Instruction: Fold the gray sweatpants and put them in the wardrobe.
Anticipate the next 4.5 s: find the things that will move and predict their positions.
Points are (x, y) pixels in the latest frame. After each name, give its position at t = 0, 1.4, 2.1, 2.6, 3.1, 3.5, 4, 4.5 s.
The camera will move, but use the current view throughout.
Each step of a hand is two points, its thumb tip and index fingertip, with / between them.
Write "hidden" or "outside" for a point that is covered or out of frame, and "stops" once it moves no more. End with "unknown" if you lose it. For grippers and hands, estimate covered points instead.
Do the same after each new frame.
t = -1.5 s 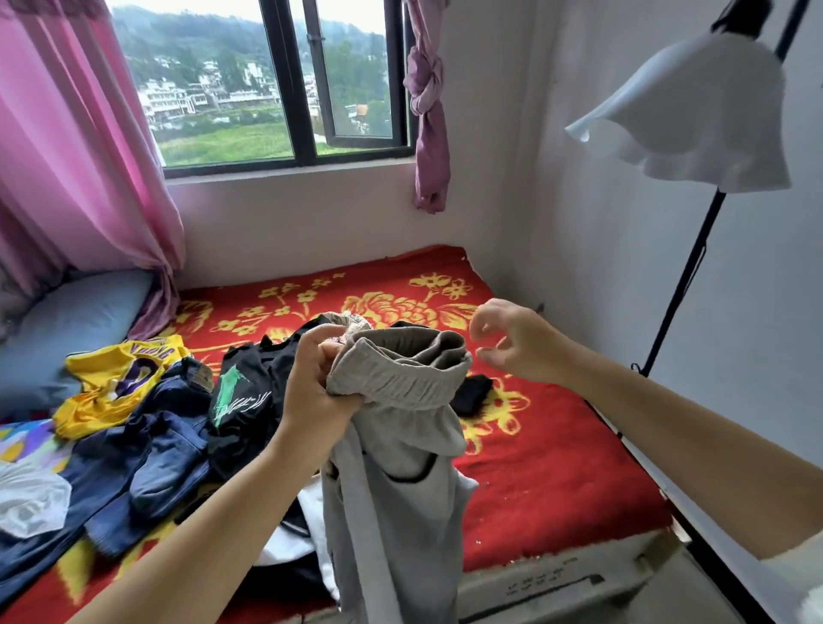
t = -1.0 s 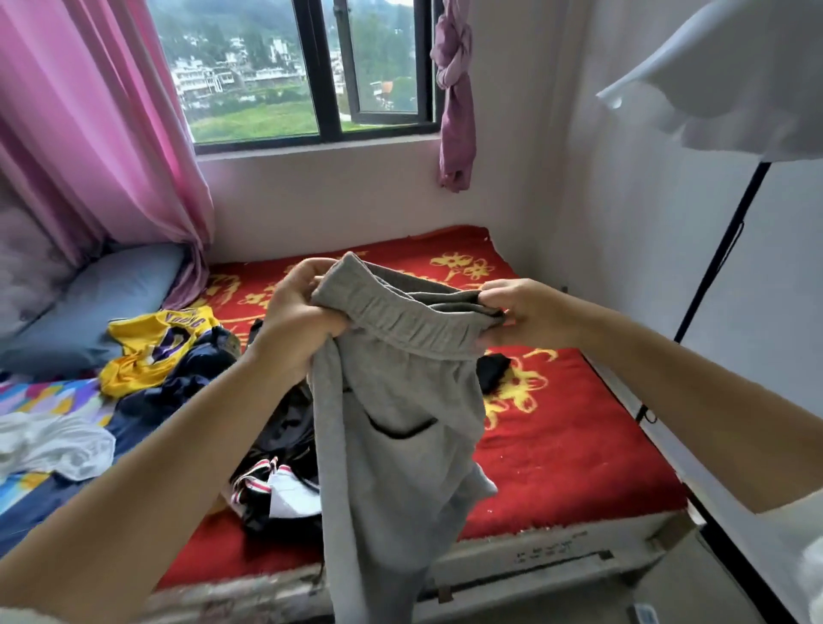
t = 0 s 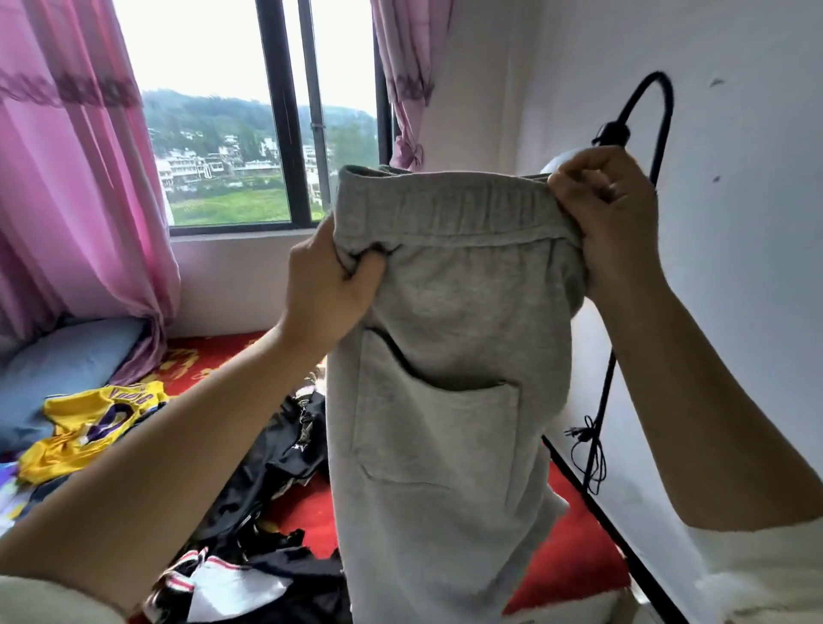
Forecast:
gray sweatpants: (444, 412) (444, 445) (457, 486) (445, 439) (444, 463) (448, 468) (459, 469) (459, 486)
black sweatshirt with green print: (276, 457) (276, 457) (330, 450) (304, 453) (339, 473) stops
left hand: (377, 242)/(365, 239) (429, 398)/(429, 398) (411, 458)/(408, 427) (349, 451)/(348, 452) (399, 448)/(394, 444) (430, 471)/(411, 459) (441, 481)/(426, 465) (447, 514)/(430, 526)
right hand: (540, 177)/(562, 171) (464, 393)/(465, 378) (464, 456)/(454, 445) (448, 391)/(442, 384) (465, 434)/(471, 434) (493, 463)/(492, 456) (518, 460)/(516, 464) (504, 514)/(509, 507)

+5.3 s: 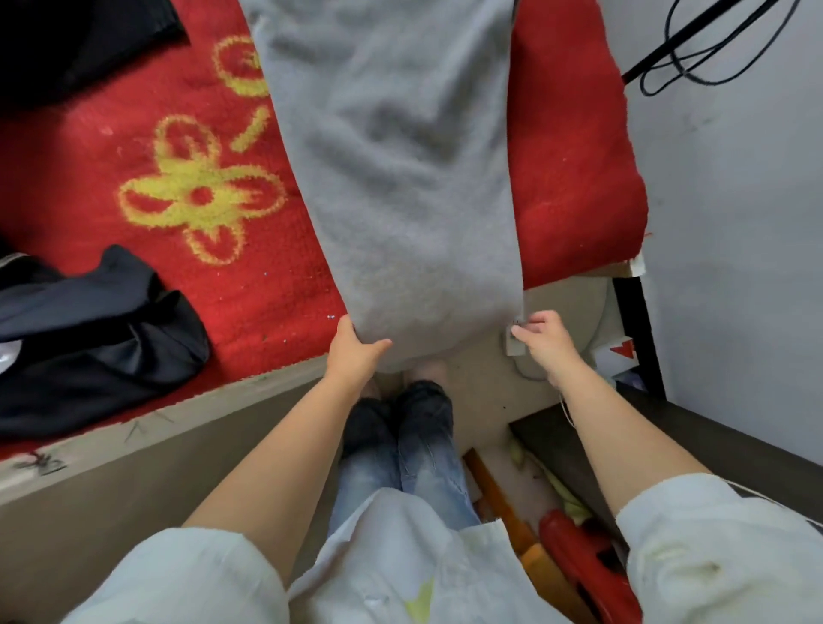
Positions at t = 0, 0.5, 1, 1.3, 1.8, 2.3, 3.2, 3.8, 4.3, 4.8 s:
gray sweatpants: (405, 167) (415, 233) (433, 305) (433, 257) (388, 11) outside outside outside outside outside
left hand: (388, 338)/(365, 317) (407, 372)/(386, 350) (438, 489)/(434, 460) (411, 439)/(392, 415) (244, 99)/(283, 95) outside (322, 62)/(286, 63) (306, 160)/(298, 167) (235, 71)/(239, 74) outside/(187, 1)
right hand: (515, 326)/(523, 319) (476, 340)/(488, 311) (527, 466)/(508, 440) (539, 383)/(532, 356) (570, 102)/(512, 36) outside (446, 66)/(512, 37) (470, 161)/(466, 148) outside outside

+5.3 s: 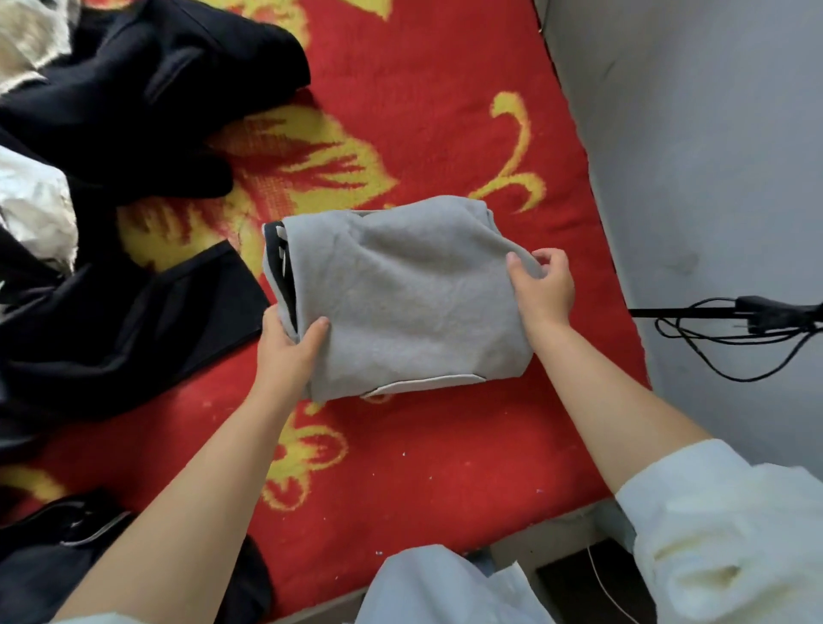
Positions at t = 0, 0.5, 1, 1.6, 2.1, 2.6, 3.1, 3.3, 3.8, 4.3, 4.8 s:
gray sweatpants: (405, 299) (415, 292) (414, 279) (400, 282) (392, 344) outside hidden hidden hidden hidden hidden
left hand: (320, 316)/(298, 302) (343, 258)/(308, 218) (351, 251)/(312, 224) (320, 266)/(270, 251) (328, 353)/(345, 364) outside unknown
right hand: (512, 253)/(523, 257) (467, 213)/(493, 235) (490, 188)/(494, 213) (482, 249)/(491, 251) (483, 351)/(459, 351) (365, 619)/(325, 571) unknown

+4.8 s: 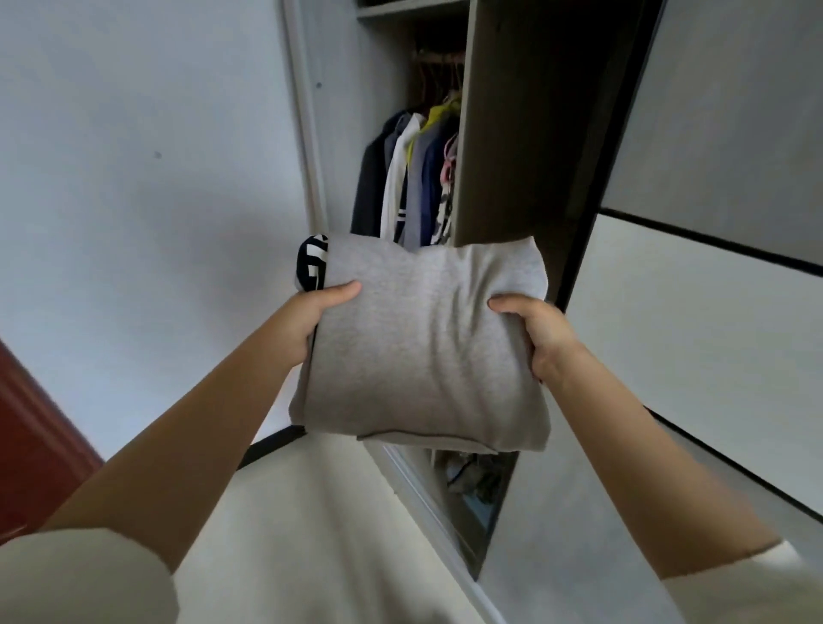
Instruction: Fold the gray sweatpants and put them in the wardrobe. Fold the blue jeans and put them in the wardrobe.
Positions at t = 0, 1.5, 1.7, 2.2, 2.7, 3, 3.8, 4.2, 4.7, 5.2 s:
gray sweatpants: (422, 344) (561, 279) (567, 279) (582, 271) (592, 260) (605, 253) (618, 253) (618, 253) hidden hidden
left hand: (361, 287)/(369, 291) (481, 267)/(522, 236) (485, 255)/(520, 246) (503, 246)/(535, 234) (534, 233)/(549, 224) (548, 230)/(558, 223) (511, 245)/(525, 248) (516, 383)/(531, 393) unknown
right hand: (481, 304)/(487, 300) (509, 282)/(539, 254) (516, 265)/(540, 246) (536, 256)/(566, 238) (563, 249)/(573, 238) (582, 249)/(593, 232) (537, 271)/(545, 272) (499, 495)/(538, 497) unknown

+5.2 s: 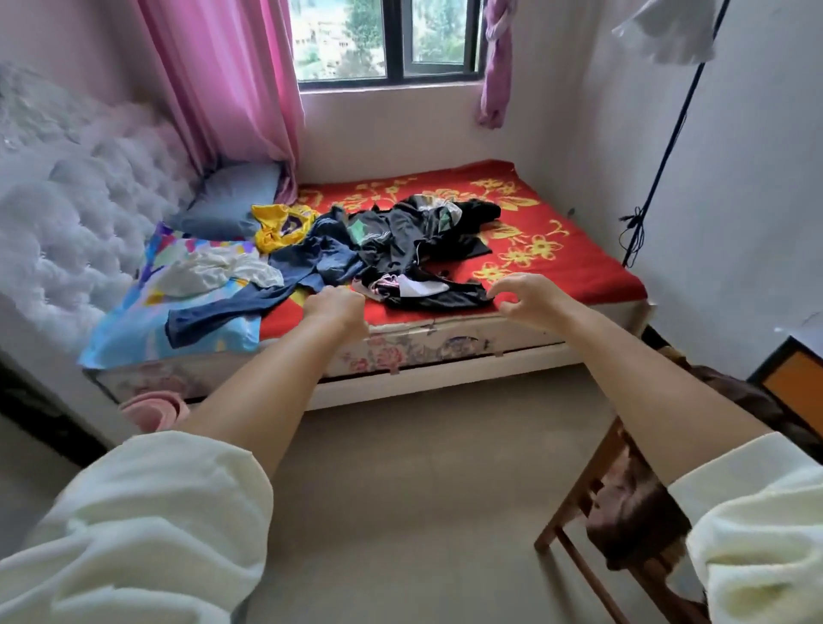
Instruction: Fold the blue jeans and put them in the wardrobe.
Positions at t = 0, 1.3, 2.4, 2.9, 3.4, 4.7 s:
blue jeans: (302, 268) (302, 268) (303, 258) (312, 252) (344, 263) (352, 244)
left hand: (358, 318)/(353, 315) (362, 220)/(360, 223) (286, 300)/(275, 298) (299, 293)/(298, 302) (310, 275)/(309, 278) (326, 240)/(327, 245)
right hand: (499, 305)/(483, 294) (430, 195)/(423, 201) (324, 256)/(338, 252) (349, 255)/(344, 260) (385, 268)/(391, 265) (378, 236)/(379, 235)

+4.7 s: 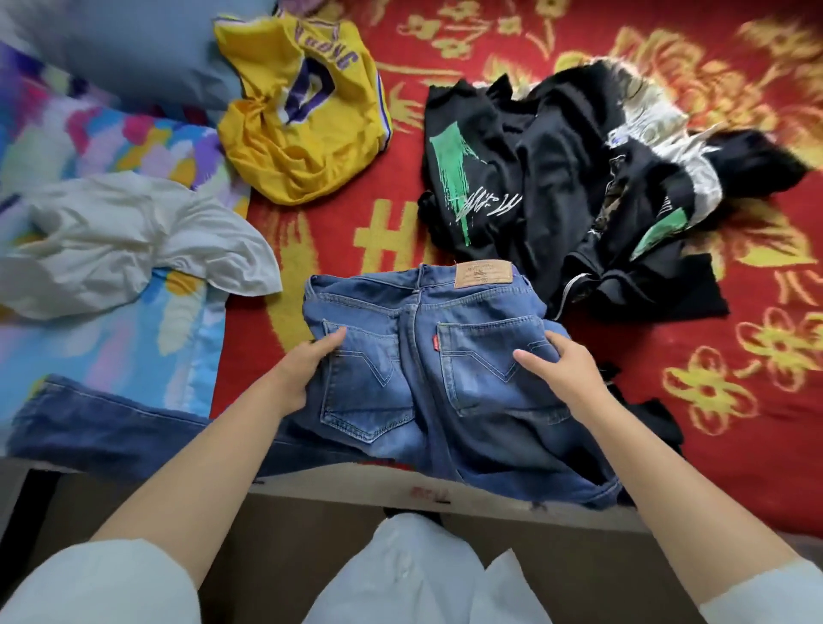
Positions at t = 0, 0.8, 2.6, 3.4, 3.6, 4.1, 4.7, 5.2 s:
blue jeans: (431, 386) hidden hidden hidden hidden outside outside (801, 428)

